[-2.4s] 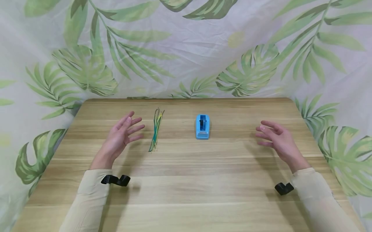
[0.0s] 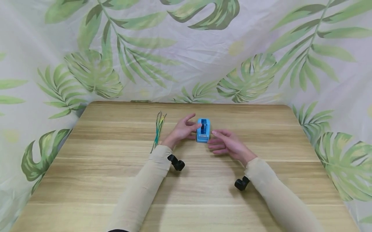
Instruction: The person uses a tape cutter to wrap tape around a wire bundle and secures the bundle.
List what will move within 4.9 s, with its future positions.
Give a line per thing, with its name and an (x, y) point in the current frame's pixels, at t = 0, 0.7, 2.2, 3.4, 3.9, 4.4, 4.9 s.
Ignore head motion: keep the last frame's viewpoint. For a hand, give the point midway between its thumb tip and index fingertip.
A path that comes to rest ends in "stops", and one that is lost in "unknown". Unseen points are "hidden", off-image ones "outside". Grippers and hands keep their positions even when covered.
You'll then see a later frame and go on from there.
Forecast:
blue tape dispenser: (203, 130) (203, 129) (203, 123) stops
right hand: (205, 132) (200, 131) (197, 126) stops

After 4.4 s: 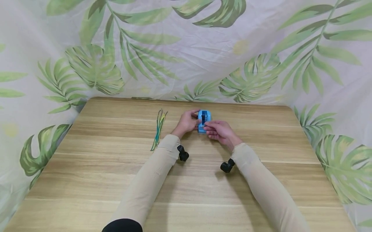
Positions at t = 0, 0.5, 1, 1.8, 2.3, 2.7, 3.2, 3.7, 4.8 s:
right hand: (198, 123) (199, 124) (198, 126) (199, 130) (198, 131) (198, 132) (198, 133) (198, 134) (197, 137)

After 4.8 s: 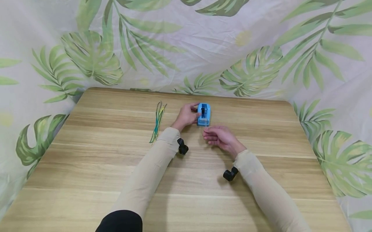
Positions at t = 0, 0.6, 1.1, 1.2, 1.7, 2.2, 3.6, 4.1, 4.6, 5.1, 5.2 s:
right hand: (197, 131) (197, 132) (197, 133) (197, 134) (197, 135) (196, 136) (197, 139) (197, 140) stops

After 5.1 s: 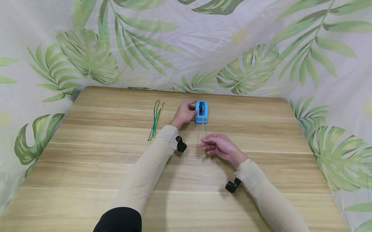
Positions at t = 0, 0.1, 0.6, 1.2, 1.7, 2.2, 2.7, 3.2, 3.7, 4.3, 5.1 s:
right hand: (194, 140) (194, 140) (195, 141) (195, 143) (195, 144) (195, 146) (195, 149) (194, 151) stops

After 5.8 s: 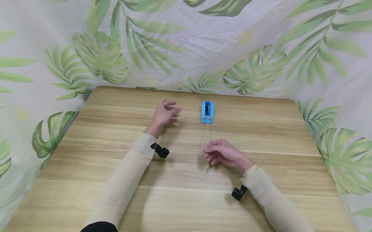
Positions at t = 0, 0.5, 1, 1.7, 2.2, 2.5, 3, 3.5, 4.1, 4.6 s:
green and yellow wire bundle: (162, 124) (162, 124) (163, 120) (161, 119) (161, 118) (161, 118) (161, 118) (157, 119) stops
left hand: (172, 106) (154, 112) (155, 118) (155, 122) (155, 121) (155, 121) (156, 121) (152, 123) (153, 120) (152, 120)

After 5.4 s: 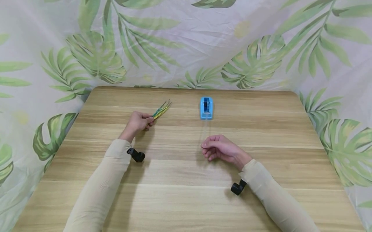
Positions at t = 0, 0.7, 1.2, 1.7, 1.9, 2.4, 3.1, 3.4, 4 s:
green and yellow wire bundle: (154, 118) (155, 120) (165, 125) (178, 133) (183, 134) (200, 138) (210, 140) stops
left hand: (148, 119) (149, 121) (158, 127) (171, 134) (176, 136) (191, 139) (202, 142) stops
right hand: (195, 147) (195, 146) (197, 146) (201, 145) (202, 144) (205, 143) stops

